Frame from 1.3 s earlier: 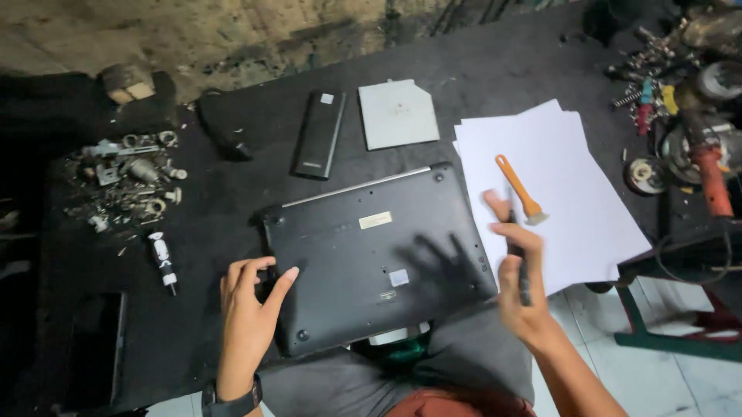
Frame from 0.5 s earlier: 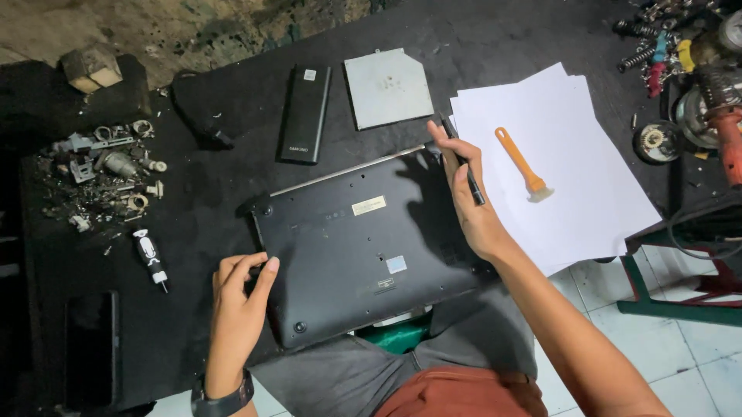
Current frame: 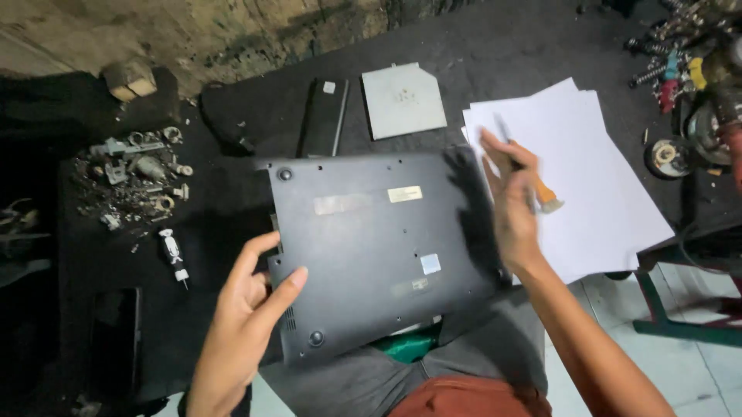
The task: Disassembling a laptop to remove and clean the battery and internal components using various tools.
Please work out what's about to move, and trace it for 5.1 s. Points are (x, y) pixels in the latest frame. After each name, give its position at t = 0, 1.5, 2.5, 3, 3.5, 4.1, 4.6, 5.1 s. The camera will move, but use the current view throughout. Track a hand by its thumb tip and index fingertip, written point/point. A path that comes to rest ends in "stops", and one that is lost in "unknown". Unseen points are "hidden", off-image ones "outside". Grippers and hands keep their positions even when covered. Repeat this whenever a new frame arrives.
black laptop bottom cover: (385, 246) outside (313, 67) stops
thin black screwdriver: (516, 160) (629, 297) hidden hidden (439, 215) (434, 212) (434, 214) (442, 210)
left hand: (300, 274)/(293, 237) (237, 15)/(224, 3) (231, 92)/(232, 89) (272, 162)/(275, 159) (348, 255)/(352, 242) (343, 249)/(348, 241) (343, 249)/(348, 241) (345, 255)/(345, 236)
right hand: (526, 178)/(505, 152) (623, 292)/(589, 270) unknown

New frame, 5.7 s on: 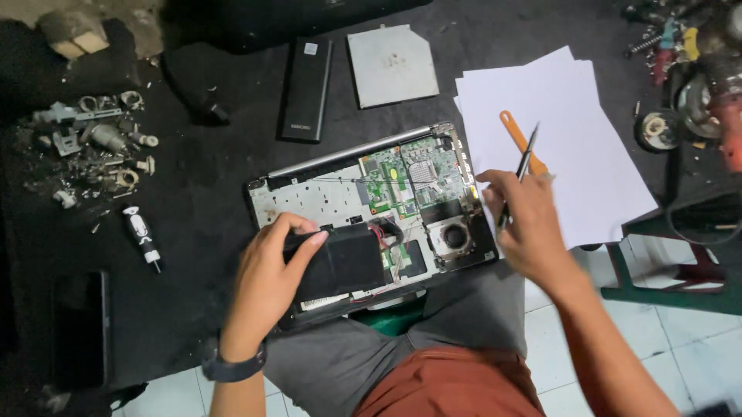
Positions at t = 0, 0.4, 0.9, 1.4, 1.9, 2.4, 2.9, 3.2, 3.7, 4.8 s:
flat black laptop battery: (339, 262) (331, 261) (357, 263) (363, 238) (360, 229) (349, 228) (342, 241) (344, 239) (351, 231) (337, 230)
orange cleaning brush: (521, 141) (521, 141) (523, 143) (604, 143) (383, 243) (368, 239) (368, 203) (370, 199) (422, 185) (428, 231)
thin black screwdriver: (521, 174) (510, 185) (501, 186) stops
left hand: (328, 236)/(314, 235) (308, 233)/(302, 218) (304, 260)/(333, 235) (316, 250)/(345, 224) (295, 241)/(351, 218) (373, 267)/(356, 229) (369, 264)/(361, 225) (371, 263)/(368, 229) (293, 247)/(338, 218) (291, 257)/(319, 218)
right hand: (488, 196)/(481, 182) (529, 211)/(503, 202) (531, 168)/(551, 172) (556, 150)/(557, 157) (351, 247)/(373, 244) (342, 237)/(341, 237) (346, 212)/(354, 215) (352, 214)/(359, 215) (394, 193)/(402, 202) (391, 247)/(388, 248)

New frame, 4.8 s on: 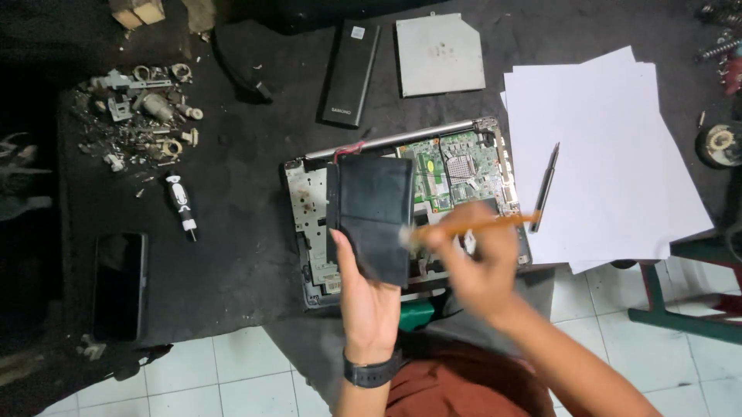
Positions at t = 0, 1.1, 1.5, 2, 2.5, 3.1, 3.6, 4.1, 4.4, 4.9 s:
flat black laptop battery: (373, 218) (402, 227) (365, 261) (392, 273) (396, 256) (377, 265) (371, 272) (392, 273) (390, 238) (449, 30)
orange cleaning brush: (470, 227) (493, 270) (538, 155) (433, 243) (394, 333) (404, 332) (447, 230) (444, 363) (583, 242) (637, 241)
left hand: (328, 239)/(355, 205) (399, 256)/(389, 260) (326, 259)/(299, 232) (373, 232)/(420, 198) (378, 250)/(409, 192) (335, 215)/(392, 179) (342, 216)/(385, 184) (387, 233)/(413, 211) (353, 196)/(369, 190) (395, 2)/(392, 31)
right hand: (432, 239)/(428, 240) (438, 235)/(458, 242) (481, 168)/(481, 183) (397, 238)/(418, 262) (368, 304)/(387, 304) (379, 298)/(406, 311) (412, 247)/(427, 258) (428, 331)/(412, 341) (538, 248)/(534, 251) (596, 237)/(592, 253)

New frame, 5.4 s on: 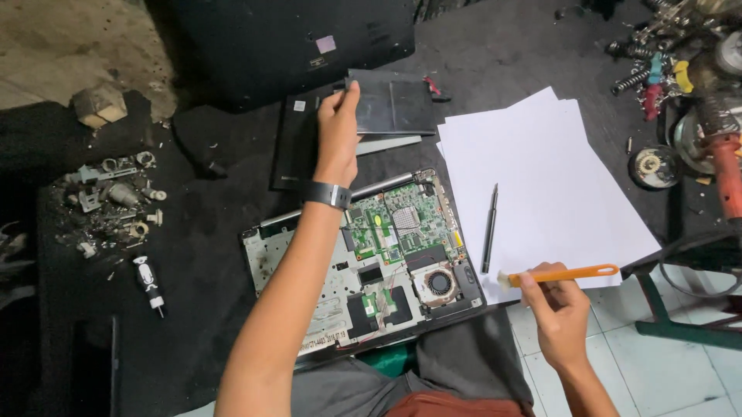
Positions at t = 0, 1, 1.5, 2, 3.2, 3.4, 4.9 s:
laptop: (364, 262) (364, 262) (364, 262) (364, 262) (361, 264) (363, 269) (326, 210)
orange cleaning brush: (559, 276) (547, 270) (543, 266) (532, 225) (508, 210) stops
right hand: (525, 277)/(523, 286) (524, 269)/(526, 275) (520, 265)/(521, 265) (511, 245)/(518, 245) (468, 323)/(481, 286) (463, 317)/(488, 291) (388, 99)/(388, 86)

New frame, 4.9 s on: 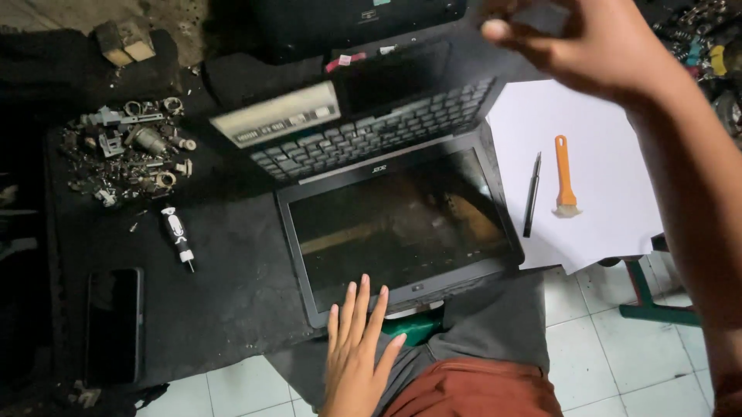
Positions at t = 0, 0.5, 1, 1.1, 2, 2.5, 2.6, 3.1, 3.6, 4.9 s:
laptop: (380, 168) (377, 163) (381, 163) (382, 161) (397, 166) (406, 222) stops
thin black screwdriver: (532, 195) (532, 195) (532, 195) (532, 195) (544, 192) (583, 183) (571, 182) (507, 123) (486, 120) (483, 125)
left hand: (402, 334)/(386, 286) (401, 334)/(384, 287) (403, 337)/(387, 287) (389, 329)/(382, 287) (351, 135)/(317, 132) (394, 317)/(384, 286) (404, 318)/(386, 290) (427, 208)/(423, 189) (457, 146)/(450, 128) (445, 134)/(447, 133)

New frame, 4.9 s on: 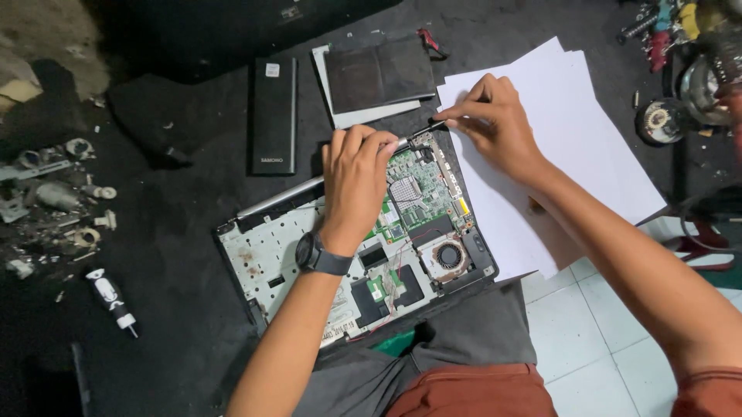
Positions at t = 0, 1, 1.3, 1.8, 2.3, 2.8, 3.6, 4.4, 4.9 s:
thin black screwdriver: (434, 126) (286, 250) (172, 272) (170, 241) (176, 239) (180, 238) (194, 237) (143, 241) (399, 276)
left hand: (391, 146)/(394, 143) (304, 268)/(303, 236) (169, 292)/(178, 269) (158, 251)/(170, 237) (169, 245)/(183, 238) (171, 242)/(185, 234) (182, 246)/(190, 239) (135, 255)/(140, 242) (341, 350)/(333, 331)
right hand: (444, 122)/(436, 113) (296, 244)/(291, 231) (274, 222)/(270, 214) (250, 240)/(242, 241) (254, 237)/(244, 242) (253, 236)/(247, 243) (257, 239)/(248, 245) (250, 243)/(248, 246) (390, 287)/(383, 295)

